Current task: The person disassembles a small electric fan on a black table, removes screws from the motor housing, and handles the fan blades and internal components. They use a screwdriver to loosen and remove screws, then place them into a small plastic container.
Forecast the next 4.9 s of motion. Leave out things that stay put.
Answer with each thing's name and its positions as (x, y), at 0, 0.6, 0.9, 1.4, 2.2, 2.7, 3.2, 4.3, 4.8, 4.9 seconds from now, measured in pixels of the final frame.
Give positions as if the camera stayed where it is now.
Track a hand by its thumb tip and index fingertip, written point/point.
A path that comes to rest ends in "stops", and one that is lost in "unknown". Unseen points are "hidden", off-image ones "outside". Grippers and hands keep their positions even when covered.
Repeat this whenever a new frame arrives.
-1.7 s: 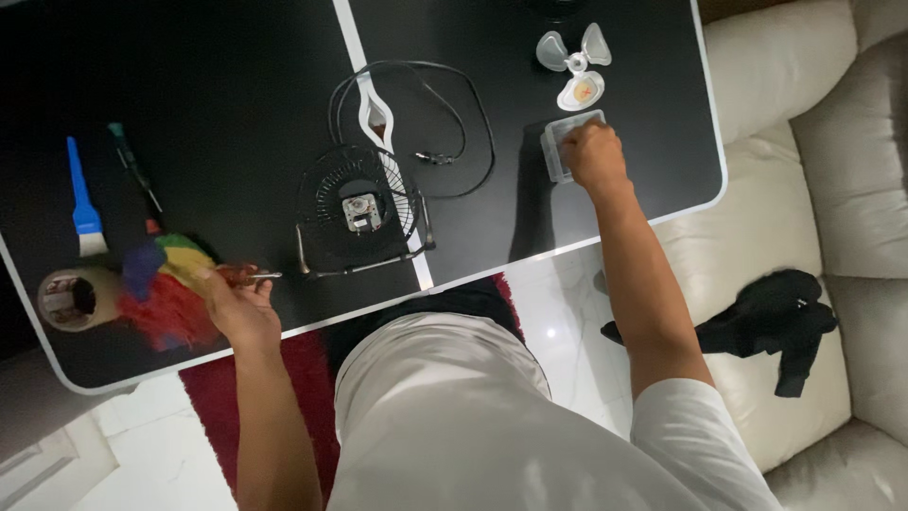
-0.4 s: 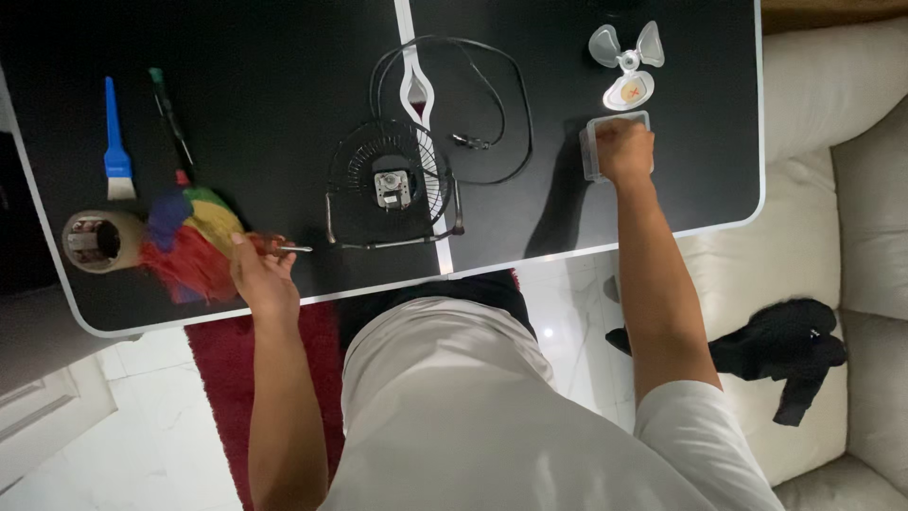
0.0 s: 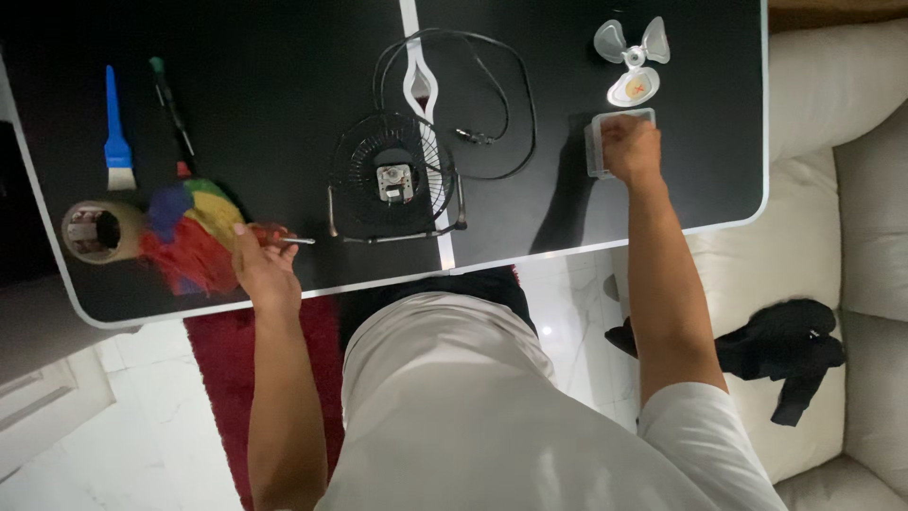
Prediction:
stubby orange-red screwdriver: (281, 238) (298, 222) (318, 229) (307, 215) stops
left hand: (235, 228)/(262, 228) (297, 232)/(284, 227) (330, 243)/(308, 244) (321, 226)/(298, 225) outside/(252, 477) outside (161, 412)/(141, 385) (351, 252)/(324, 219) (326, 244)/(309, 225) (326, 245)/(308, 226)
right hand: (608, 136)/(604, 127) (557, 170)/(553, 171) (464, 215)/(481, 182) (462, 209)/(479, 171) (465, 209)/(487, 165) (462, 210)/(486, 167) (462, 210)/(480, 169) (458, 233)/(479, 177) (532, 191)/(580, 156) (572, 179)/(651, 147)

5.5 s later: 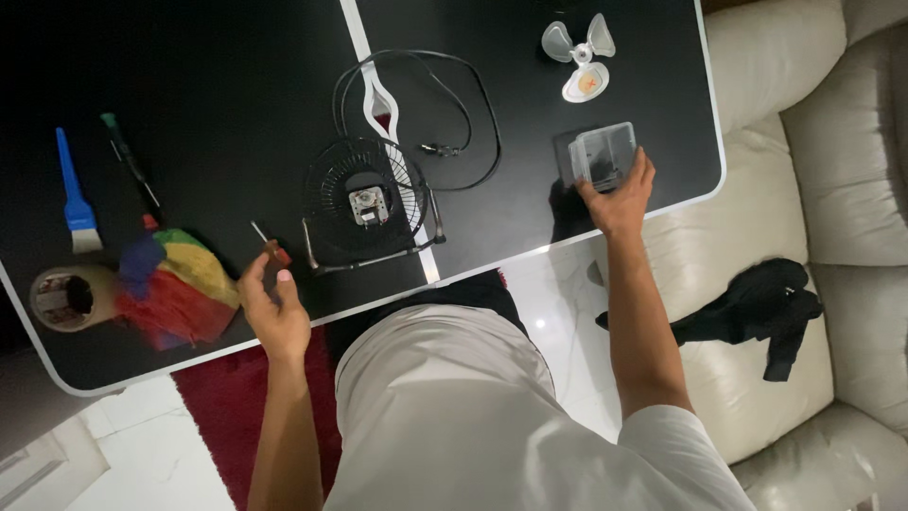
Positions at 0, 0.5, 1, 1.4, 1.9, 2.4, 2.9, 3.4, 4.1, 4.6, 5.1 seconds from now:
stubby orange-red screwdriver: (274, 248) (274, 248) (274, 248) (274, 248) (132, 213) (49, 173) (86, 188) (116, 201) stops
green precision screwdriver: (123, 152) (123, 152) (123, 152) (123, 152) (123, 152) (123, 152) (123, 152) (109, 111) (323, 205) (336, 197) (343, 200)
black desk fan body with motor and cable: (367, 207) (367, 207) (350, 206) (359, 208) (356, 202) (355, 203) (364, 199) (358, 197) (361, 226) (370, 226) (369, 226)
left hand: (285, 273)/(266, 257) (315, 268)/(293, 242) (335, 275)/(295, 244) (302, 262)/(283, 244) (126, 226)/(97, 230) (38, 171)/(20, 166) (53, 162)/(28, 156) (110, 130)/(67, 115) (310, 212)/(300, 194) (322, 211)/(322, 181) (325, 211)/(331, 182)
right hand: (580, 184)/(641, 149) (504, 200)/(536, 151) (412, 243)/(424, 186) (418, 232)/(425, 189) (417, 227)/(426, 186) (412, 228)/(423, 185) (418, 224)/(428, 182) (414, 224)/(424, 181) (375, 256)/(353, 195) (385, 255)/(362, 180) (383, 253)/(363, 181)

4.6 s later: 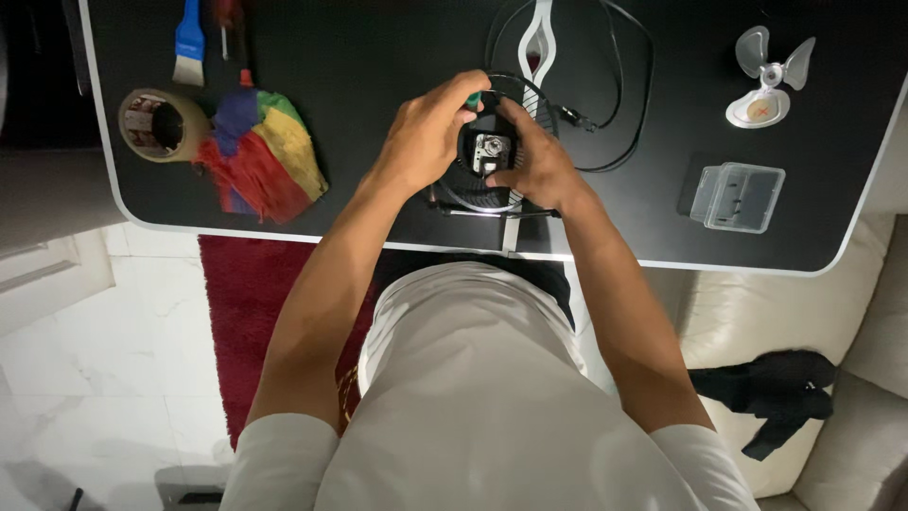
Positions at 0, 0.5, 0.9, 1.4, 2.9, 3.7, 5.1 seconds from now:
left hand: (463, 113)/(486, 78) (464, 114)/(493, 84) (461, 107)/(483, 78) (464, 106)/(488, 77) (460, 104)/(491, 88) (491, 106)/(499, 88) (486, 102)/(485, 98)
right hand: (489, 187)/(503, 97) (489, 184)/(503, 99) (488, 185)/(503, 101) (487, 186)/(503, 102) (474, 137)/(482, 95) (482, 188)/(491, 105) (486, 186)/(491, 103)

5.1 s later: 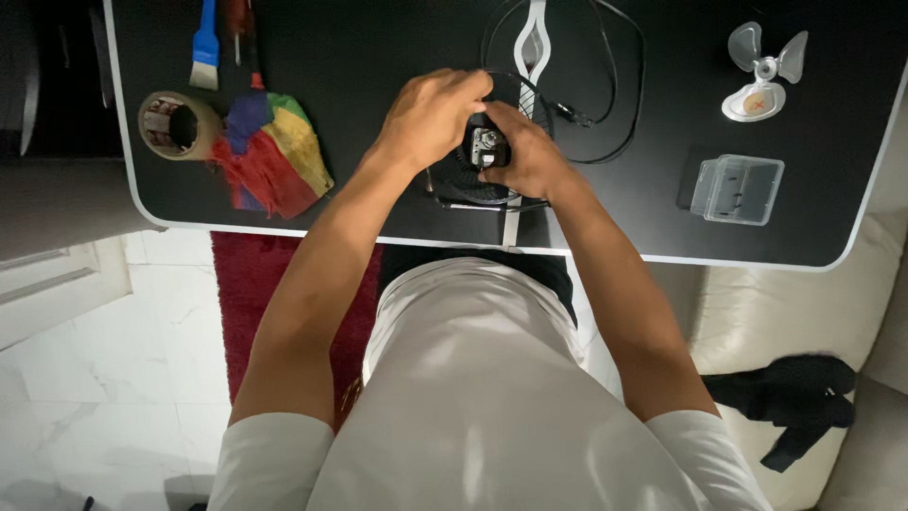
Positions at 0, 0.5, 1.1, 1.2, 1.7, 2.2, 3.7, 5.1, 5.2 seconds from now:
green precision screwdriver: hidden (486, 107) (492, 102) (490, 104) (476, 96) (475, 96) (477, 102) (487, 87) (489, 86)
left hand: (480, 98)/(479, 94) (501, 100)/(480, 93) (519, 108)/(482, 94) (521, 112)/(483, 97) (475, 90)/(489, 90) (473, 94)/(485, 86) (499, 121)/(473, 96) (492, 101)/(495, 76) (491, 101)/(503, 70)
right hand: (483, 182)/(486, 102) (476, 165)/(477, 100) (474, 131)/(478, 119) (479, 127)/(482, 112) (473, 118)/(466, 99) (473, 120)/(468, 103) (475, 119)/(482, 106) (476, 117)/(476, 97) (480, 111)/(473, 94)

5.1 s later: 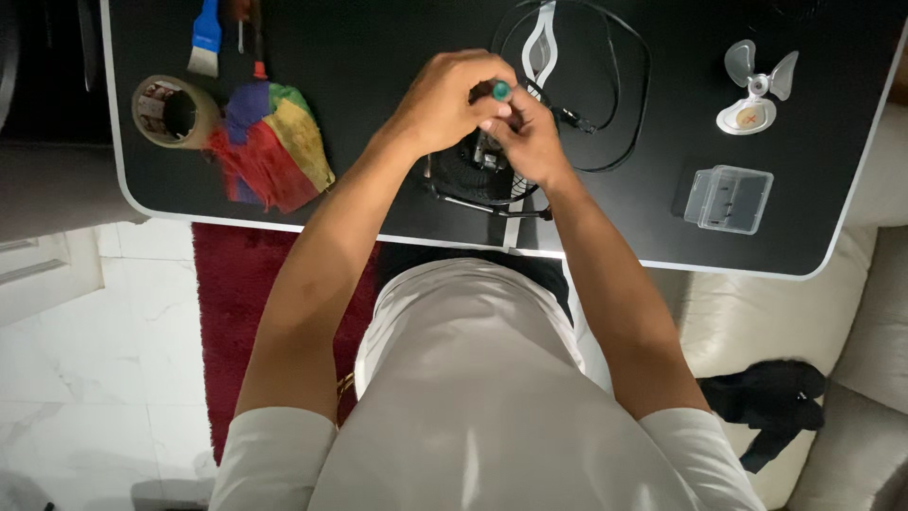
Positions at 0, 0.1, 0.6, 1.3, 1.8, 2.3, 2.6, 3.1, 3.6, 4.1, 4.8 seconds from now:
green precision screwdriver: (499, 94) (503, 93) (500, 95) (498, 91) (498, 93) (499, 100) (501, 96) (509, 97) (355, 48) outside (291, 14)
black precision screwdriver with red cap: (258, 38) (258, 38) (258, 38) (258, 38) (258, 38) (258, 38) (258, 38) (258, 38) (258, 38) (258, 24) (258, 5)
left hand: (504, 108)/(508, 84) (504, 108)/(518, 78) (499, 105)/(515, 87) (496, 95)/(509, 82) (495, 97)/(510, 86) (488, 101)/(512, 92) (494, 102)/(509, 83) (499, 103)/(524, 74) outside outside (260, 29)/(242, 1)
right hand: (483, 123)/(485, 103) (487, 117)/(482, 100) (487, 121)/(485, 99) (491, 121)/(489, 108) (490, 123)/(489, 107) (491, 125)/(492, 109) (490, 122)/(487, 113) (488, 124)/(485, 124) (479, 135)/(481, 94) (485, 143)/(486, 101) (482, 134)/(480, 99)

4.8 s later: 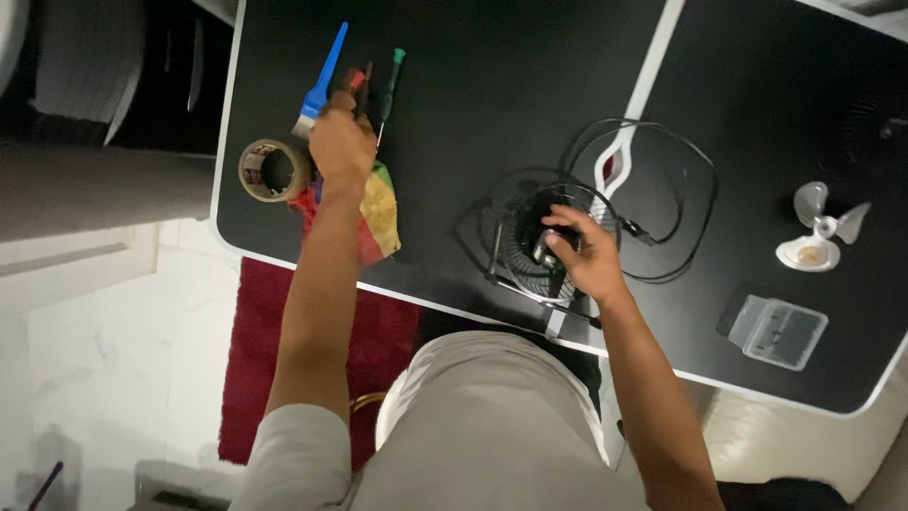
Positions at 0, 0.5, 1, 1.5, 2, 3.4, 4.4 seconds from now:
black precision screwdriver with red cap: (363, 94) (483, 198) (560, 234) (566, 240) (566, 238) (587, 239) (598, 245)
left hand: (359, 109)/(349, 86) (485, 173)/(468, 148) (544, 217)/(567, 208) (546, 222)/(576, 212) (548, 220)/(577, 208) (572, 223)/(584, 214) (582, 229)/(609, 205)
right hand: (548, 240)/(552, 208) (553, 235)/(556, 209) (560, 235)/(556, 205) (559, 234)/(557, 205) (560, 234)/(557, 204) (553, 233)/(557, 210) (558, 224)/(553, 213)

